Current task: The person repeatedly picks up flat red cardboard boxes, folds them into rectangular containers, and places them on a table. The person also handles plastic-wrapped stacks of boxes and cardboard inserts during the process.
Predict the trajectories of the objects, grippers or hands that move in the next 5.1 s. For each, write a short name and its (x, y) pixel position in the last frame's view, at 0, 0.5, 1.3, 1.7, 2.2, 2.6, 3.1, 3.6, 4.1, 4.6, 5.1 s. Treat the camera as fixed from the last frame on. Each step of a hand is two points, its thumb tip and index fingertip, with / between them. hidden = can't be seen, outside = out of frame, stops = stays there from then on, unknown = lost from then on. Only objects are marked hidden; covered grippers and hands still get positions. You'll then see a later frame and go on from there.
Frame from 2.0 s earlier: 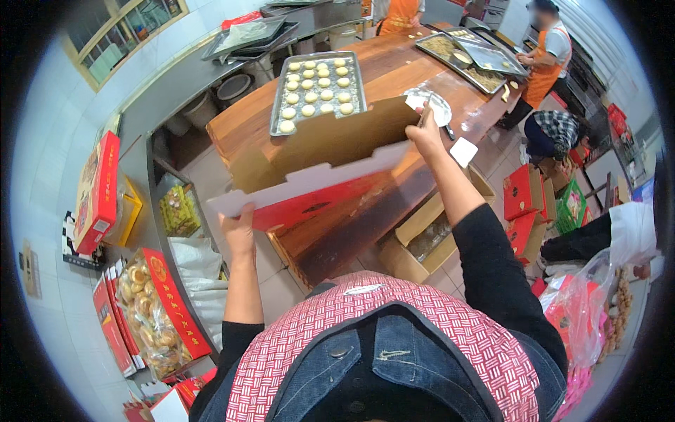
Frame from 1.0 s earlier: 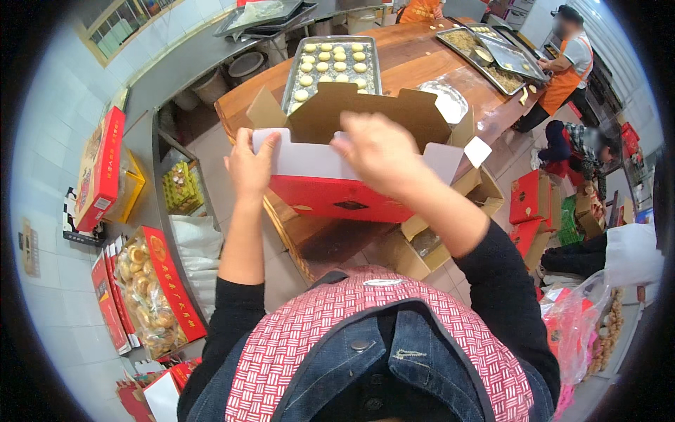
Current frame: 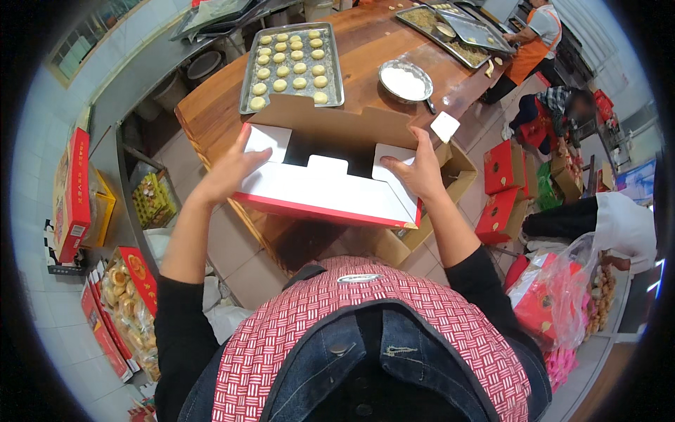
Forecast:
red cardboard gift box: (332, 169) (333, 178) (331, 187) (325, 181) (301, 103) (299, 165) (294, 186) (321, 196) (474, 224) (490, 192) (479, 195)
clear plastic wrapping bag: (567, 285) (567, 285) (567, 285) (567, 285) (567, 285) (567, 285) (567, 285) (567, 285) (567, 285) (567, 285) (572, 299)
left hand: (258, 161)/(264, 139) (264, 163)/(269, 154) (280, 168)/(269, 125) (238, 143)/(247, 152) (188, 144)/(211, 127) (216, 196)/(230, 182) (208, 210)/(231, 202) (244, 190)/(246, 189) (376, 222)/(380, 218) (461, 242)/(458, 241) (497, 226)/(494, 227)
right hand: (388, 159)/(412, 129) (397, 161)/(407, 139) (374, 184)/(384, 150) (432, 152)/(417, 168) (453, 106)/(418, 99) (409, 141)/(378, 142) (393, 154)/(377, 161) (408, 234)/(413, 237) (484, 276)/(485, 271) (500, 219)/(497, 221) (569, 314)/(569, 316)

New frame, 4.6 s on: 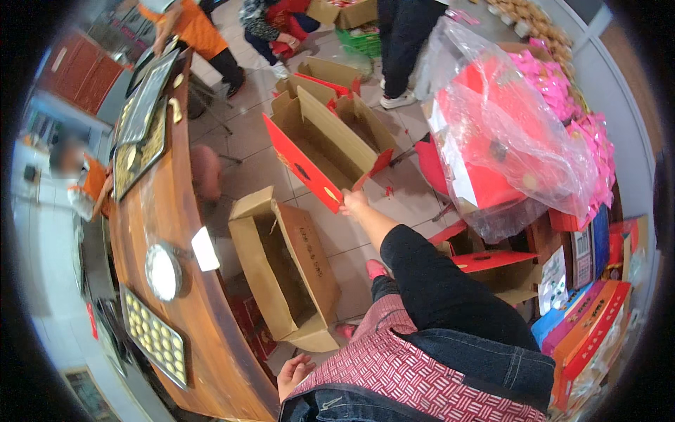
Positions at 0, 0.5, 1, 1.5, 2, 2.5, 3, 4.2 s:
red cardboard gift box: (325, 148) (323, 166) stops
red cardboard gift box: (490, 137) (490, 137) (505, 127) (496, 132) (489, 131) (577, 16) (134, 305) (210, 398)
clear plastic wrapping bag: (506, 132) (528, 136) (529, 131) (504, 129) stops
left hand: (299, 362)/(301, 354) (304, 309)/(307, 303) (329, 313)/(329, 306) (338, 320)/(334, 313) (346, 317)/(340, 309) (340, 319)/(337, 307) outside/(176, 385) outside
right hand: (344, 192)/(346, 193) (545, 137)/(547, 135) (531, 128)/(534, 131) (531, 127)/(531, 127) (531, 110)/(533, 108) unknown

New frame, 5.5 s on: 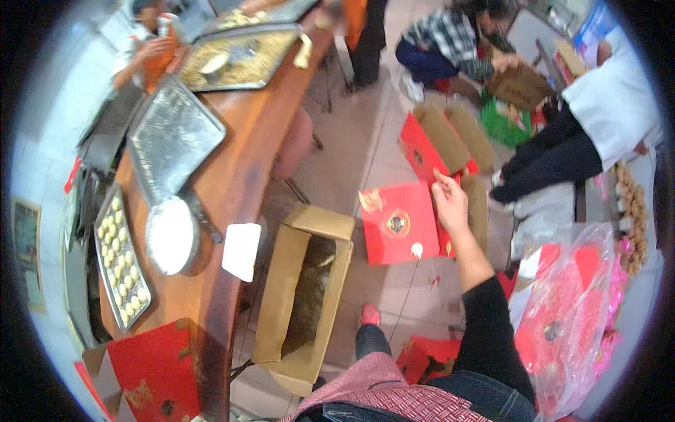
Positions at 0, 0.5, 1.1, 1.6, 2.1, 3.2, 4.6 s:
red cardboard gift box: (400, 223) (371, 288) stops
red cardboard gift box: hidden (136, 384) (140, 410) (146, 420) outside outside (165, 382)

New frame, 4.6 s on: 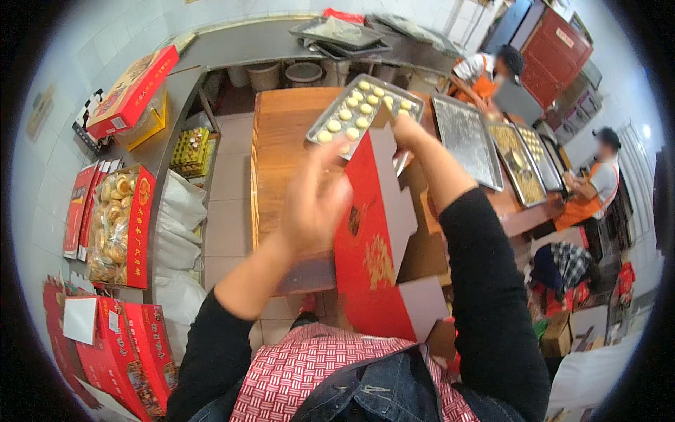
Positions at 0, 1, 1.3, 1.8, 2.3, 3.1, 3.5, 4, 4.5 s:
red cardboard gift box: (390, 232) (367, 205) (381, 208) (379, 212) (381, 216) (372, 221) (374, 232) stops
left hand: (351, 187)/(349, 151) (256, 221)/(269, 198) (296, 187)/(296, 185) (296, 190)/(287, 197) (302, 206)/(306, 170) (323, 220)/(327, 203) (313, 207)/(324, 193) (335, 205)/(337, 164) (296, 175)/(296, 175)
right hand: (384, 131)/(390, 139) (463, 210)/(459, 181) (466, 226)/(469, 197) (365, 201)/(384, 206) (363, 205)/(373, 216) (433, 236)/(464, 203) (442, 231)/(450, 222) (423, 229)/(430, 198) (478, 216)/(464, 212)

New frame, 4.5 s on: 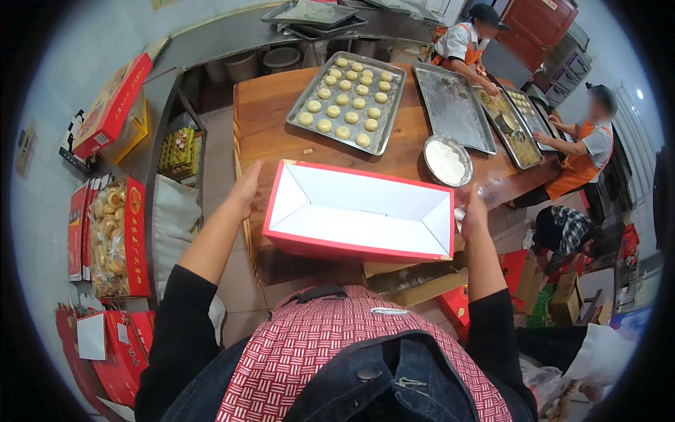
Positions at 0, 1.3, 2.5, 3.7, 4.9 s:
red cardboard gift box: (361, 211) (325, 217) (486, 295) stops
red cardboard gift box: hidden (495, 406) (495, 406) (490, 403) outside
clear plastic wrapping bag: (543, 382) (543, 382) (543, 382) (541, 407) outside
left hand: (270, 164)/(272, 163) (254, 199)/(261, 188) (463, 335)/(461, 336) (483, 354)/(481, 349) (469, 366)/(471, 363)
right hand: (464, 182)/(450, 179) (426, 244)/(425, 246) (486, 328)/(484, 326) outside unknown

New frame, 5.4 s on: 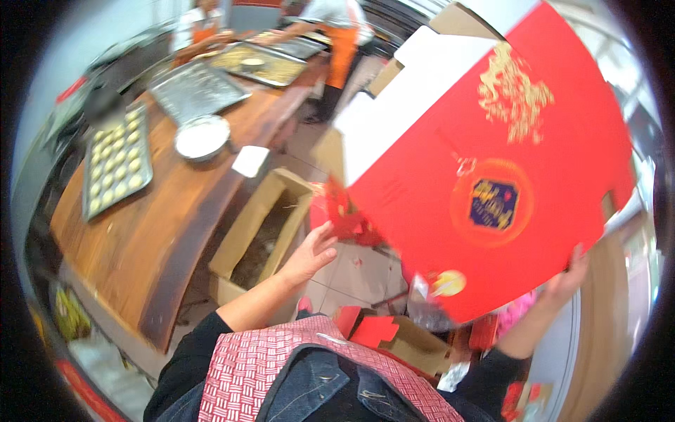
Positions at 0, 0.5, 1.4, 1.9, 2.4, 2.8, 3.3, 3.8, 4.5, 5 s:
red cardboard gift box: (485, 169) (139, 232) (115, 262) (111, 243) (78, 247) (93, 265) (153, 280) (106, 269) (89, 249) (98, 249)
left hand: (336, 250)/(329, 225) (131, 323)/(116, 308) (103, 330)/(99, 328) (77, 269)/(83, 259) (75, 278)/(61, 248) (69, 272)/(65, 254) unknown
right hand: (580, 245)/(581, 231) (281, 132)/(310, 108) (157, 163)/(160, 162) (140, 218)/(137, 205) (130, 304)/(120, 254) (96, 155)/(104, 148) (186, 205)/(182, 195) (196, 211)/(196, 207) (139, 187)/(141, 157) (108, 253)/(130, 244)

